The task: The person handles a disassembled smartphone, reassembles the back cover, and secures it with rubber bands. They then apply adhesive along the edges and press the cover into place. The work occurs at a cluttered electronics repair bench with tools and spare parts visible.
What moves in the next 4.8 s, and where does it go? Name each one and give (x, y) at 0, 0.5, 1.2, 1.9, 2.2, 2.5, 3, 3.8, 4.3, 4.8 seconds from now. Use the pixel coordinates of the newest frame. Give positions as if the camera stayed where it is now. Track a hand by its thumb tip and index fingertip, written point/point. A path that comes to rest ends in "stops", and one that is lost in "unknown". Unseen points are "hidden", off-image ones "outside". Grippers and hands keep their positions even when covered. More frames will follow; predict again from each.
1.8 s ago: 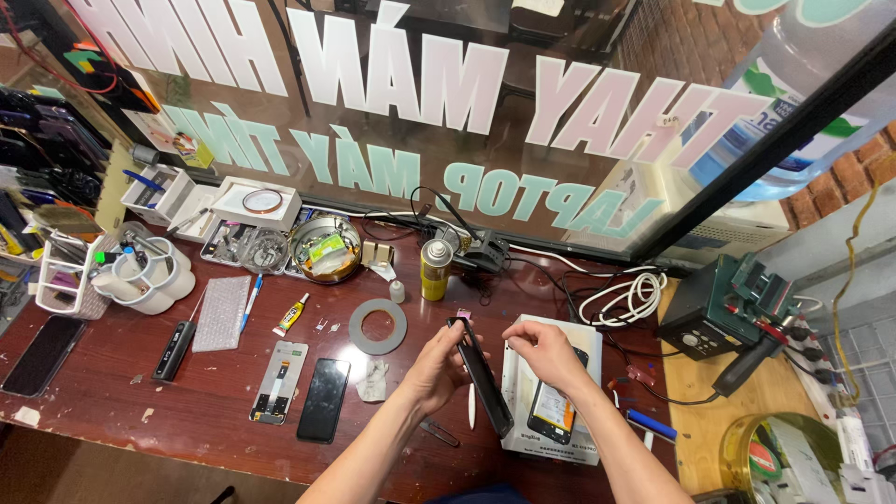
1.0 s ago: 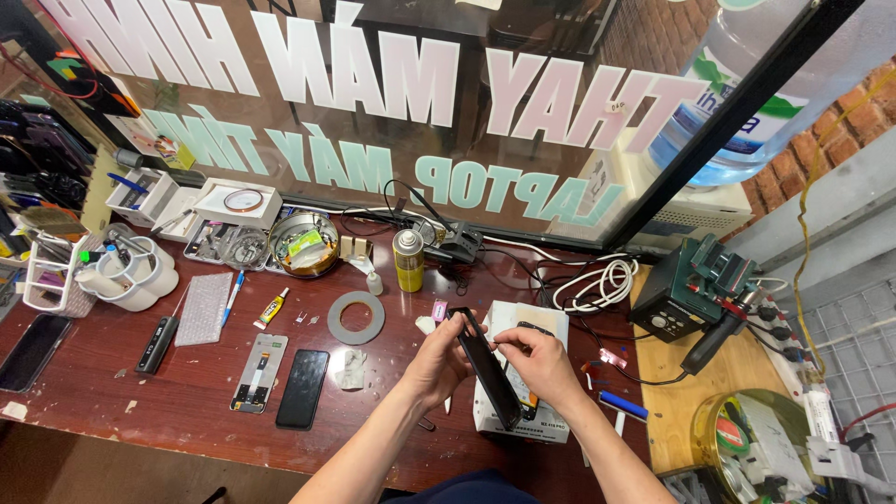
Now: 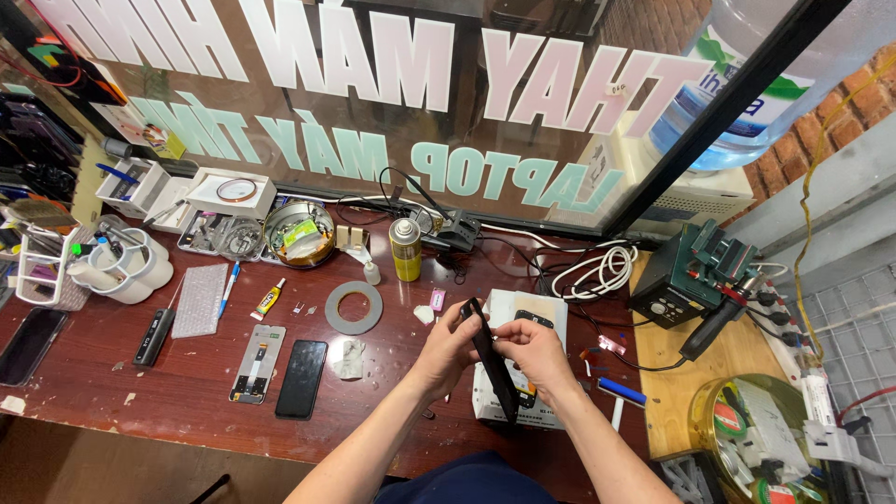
dark phone back cover: (493, 363) (492, 373) (493, 367) (489, 364) (501, 379) (499, 378) (509, 367) (517, 366) (521, 371) (515, 378)
left hand: (474, 319)/(481, 303) (497, 347)/(493, 313) (480, 313)/(485, 318) (472, 310)/(479, 325) (494, 327)/(504, 337) (493, 326)/(502, 336) (500, 315)/(506, 322) (513, 318)/(513, 329) (518, 325)/(517, 332) (511, 318)/(521, 338)
right hand: (494, 344)/(492, 333) (494, 349)/(498, 352) (494, 346)/(492, 345) (533, 386)/(562, 366) (531, 396)/(555, 369) (551, 389)/(546, 384) (551, 392)/(552, 385) (531, 405)/(537, 395) (524, 427)/(530, 367) (522, 428)/(522, 372)

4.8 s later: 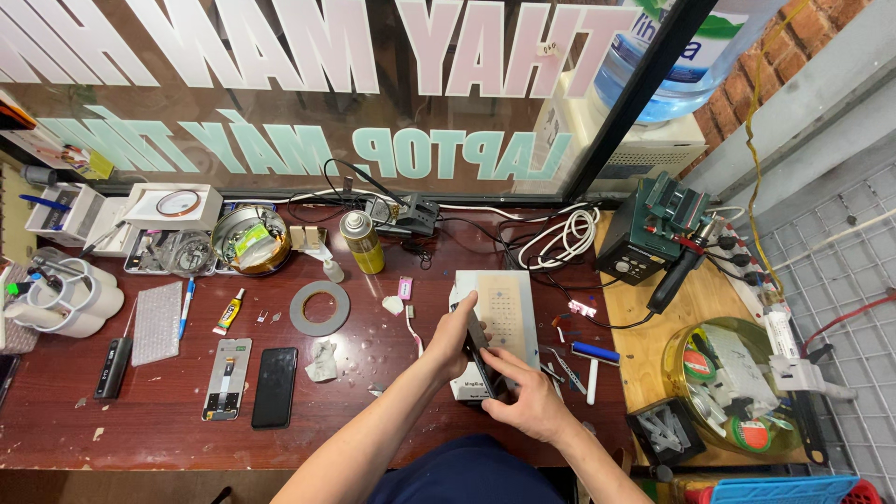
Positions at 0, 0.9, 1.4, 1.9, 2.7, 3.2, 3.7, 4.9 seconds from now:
dark phone back cover: (479, 356) (491, 356) (489, 342) (495, 340) (508, 328) (515, 334) (509, 327) (488, 329)
smartphone body with battery: (483, 356) (491, 355) (489, 342) (496, 340) (508, 328) (515, 334) (509, 328) (488, 329)
left hand: (471, 296)/(484, 315) (474, 327)/(482, 321) (475, 332)/(484, 322) (485, 330)/(494, 315) (501, 332)/(505, 315) (507, 335)/(515, 322) (499, 334)/(500, 318) (478, 330)/(479, 307)
right hand: (487, 404)/(484, 349) (500, 345)/(500, 344) (502, 350)/(504, 337) (509, 338)/(511, 323) (519, 333)/(519, 314) (526, 332)/(524, 315) (519, 332)/(515, 317) (506, 332)/(502, 315)

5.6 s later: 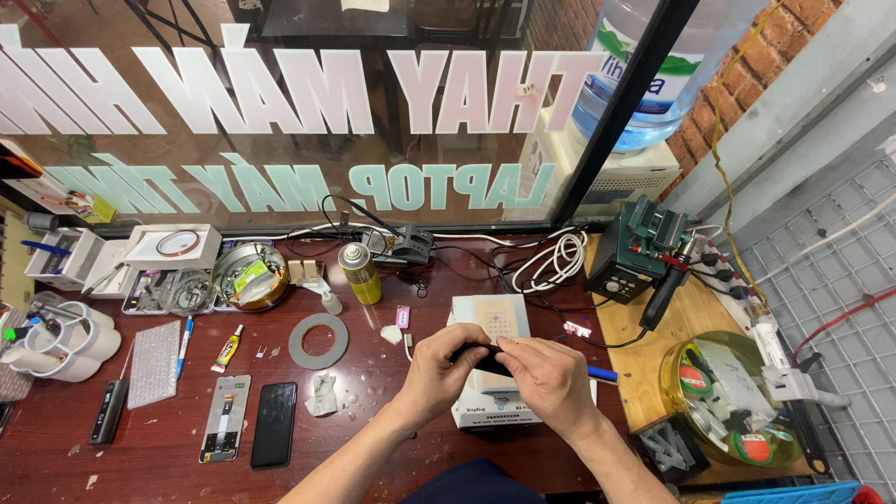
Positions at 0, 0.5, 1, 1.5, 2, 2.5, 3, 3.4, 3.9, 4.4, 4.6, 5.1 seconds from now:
dark phone back cover: (490, 360) (488, 349) (498, 344) (503, 346) (503, 346) (501, 347) (497, 344) (493, 356) (465, 344) (332, 383) (250, 417) (54, 490)
smartphone body with battery: (490, 360) (488, 349) (498, 344) (503, 346) (503, 346) (501, 347) (497, 344) (493, 356) (465, 344) (332, 383) (250, 417) (54, 490)
left hand: (484, 350)/(484, 341) (470, 343)/(471, 334) (486, 348)/(486, 330) (493, 351)/(494, 324) (486, 351)/(485, 326) (484, 355)/(481, 332) (470, 346)/(471, 333) (472, 344)/(469, 335) (435, 329)/(417, 302) (313, 381)/(306, 374) (253, 407)/(263, 398) (32, 478)/(83, 470)
right hand: (498, 357)/(498, 341) (516, 356)/(516, 335) (506, 350)/(504, 327) (518, 345)/(514, 328) (519, 346)/(516, 327) (521, 350)/(519, 335) (528, 346)/(526, 332) (511, 365)/(499, 329) (485, 344)/(476, 317) (347, 393)/(340, 373) (267, 443)/(255, 412) outside/(58, 482)

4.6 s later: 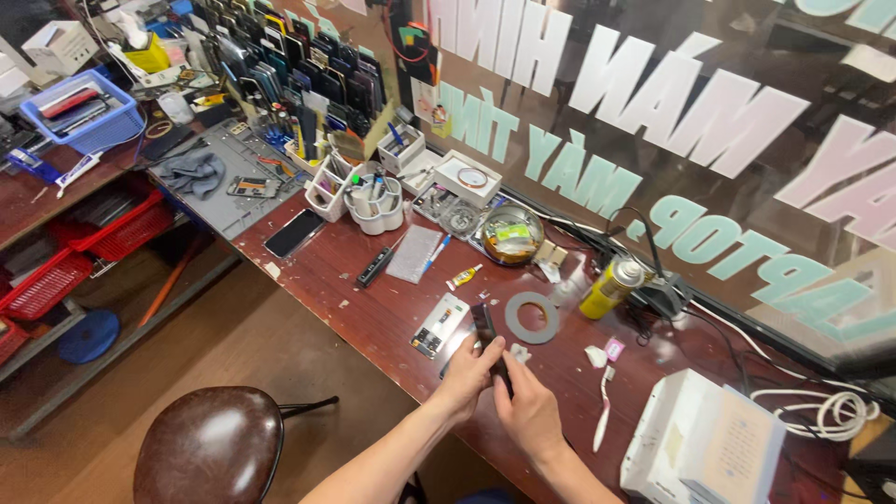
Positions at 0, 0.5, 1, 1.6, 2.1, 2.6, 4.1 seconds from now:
dark phone back cover: (491, 347) (357, 300) (318, 238) (271, 165) (189, 126) (78, 91) (33, 84)
smartphone body with battery: (491, 347) (357, 300) (318, 238) (271, 165) (189, 126) (78, 91) (33, 84)
white and black spare phone frame: hidden hidden (186, 100) (186, 100) (186, 100) (186, 100) (158, 66)
left hand: (498, 342)/(498, 338) (348, 282)/(370, 298) (313, 227)/(322, 223) (261, 150)/(271, 153) (180, 109)/(189, 113) (73, 81)/(83, 87) (28, 74)/(41, 82)
right hand: (497, 378)/(502, 348) (345, 336)/(363, 297) (333, 240)/(334, 243) (284, 166)/(286, 172) (199, 124)/(204, 129) (134, 72)/(139, 78) (168, 87)/(171, 86)

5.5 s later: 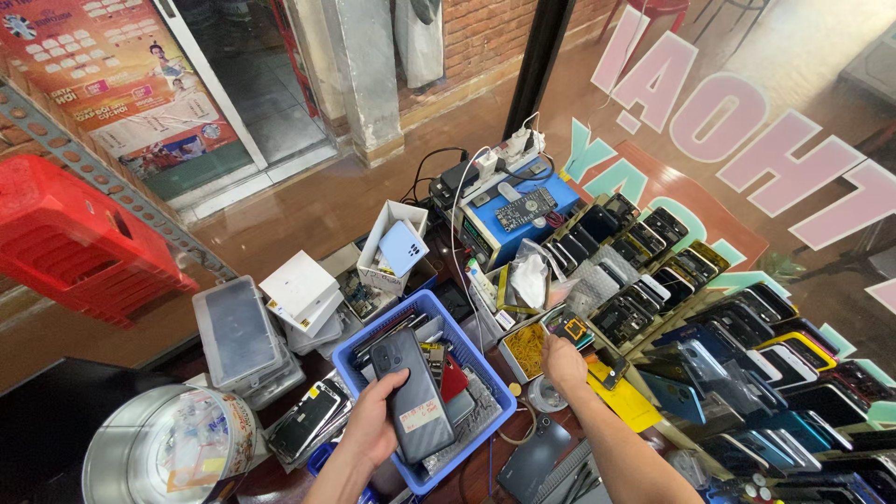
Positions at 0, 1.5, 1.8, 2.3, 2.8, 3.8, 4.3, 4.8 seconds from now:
dark phone back cover: (412, 395) (465, 401) (464, 404) (476, 416) (476, 413) (429, 322) (412, 337) (424, 366)
smartphone body with battery: (412, 395) (465, 401) (464, 404) (476, 416) (476, 413) (429, 322) (412, 337) (424, 366)
yellow rubber band: hidden (544, 343) (541, 338) (491, 342) (489, 356) (432, 330) (411, 336) (423, 361)
left hand: (402, 371)/(415, 368) (462, 369)/(477, 363) (468, 371)/(479, 370) (481, 382)/(475, 339) (466, 363)/(481, 358) (399, 285)/(405, 284) (381, 300)/(393, 301) (419, 347)/(423, 337)
right hand: (545, 349)/(547, 348) (541, 343)/(544, 345) (543, 338)/(544, 340) (500, 348)/(498, 345) (507, 375)/(506, 371) (445, 431)/(445, 404) (472, 398)/(466, 377) (502, 363)/(494, 362)

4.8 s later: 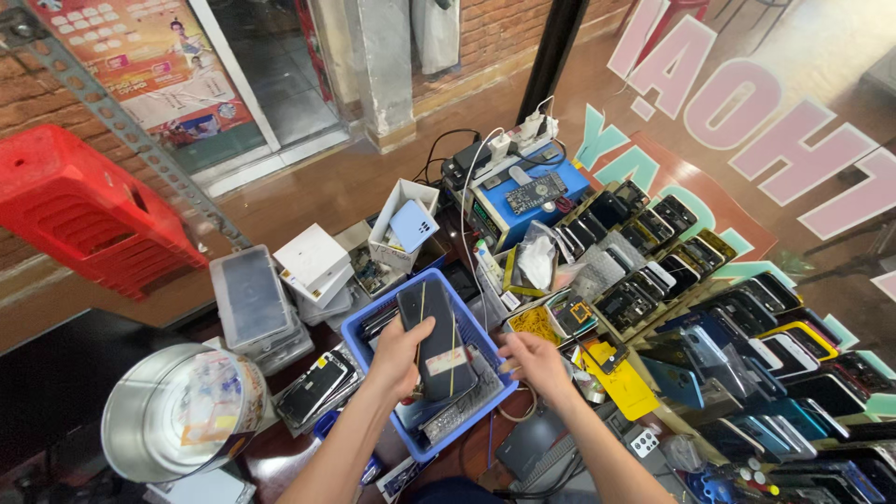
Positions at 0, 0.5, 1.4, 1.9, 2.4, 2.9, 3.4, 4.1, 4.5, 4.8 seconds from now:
dark phone back cover: (435, 339) (423, 352) (434, 352) (436, 356) (436, 358) (438, 357) (463, 369) (470, 376) (480, 397) (466, 389)
smartphone body with battery: (435, 339) (423, 352) (434, 352) (436, 356) (436, 358) (438, 357) (463, 369) (470, 376) (480, 397) (466, 389)
yellow rubber band: (435, 333) (424, 346) (434, 345) (436, 350) (437, 351) (440, 352) (467, 365) (478, 368) (481, 390) (473, 387)
yellow rubber band: hidden hidden (542, 325) (542, 322) (546, 324) (547, 324) (502, 313) (480, 326) stops
left hand: (432, 319)/(436, 310) (421, 333)/(426, 325) (423, 325)/(432, 319) (424, 327)/(434, 324) (425, 331)/(435, 325) (428, 328)/(438, 325) (464, 342)/(471, 331) (474, 363)/(467, 314) (469, 361)/(483, 323) (471, 358)/(480, 334)
right hand: (511, 342)/(503, 342) (542, 338)/(542, 339) (539, 327)/(542, 329) (539, 331)/(543, 320) (544, 330)/(546, 320) (548, 332)/(549, 320) (514, 311)/(512, 307) (491, 331)/(488, 329) stops

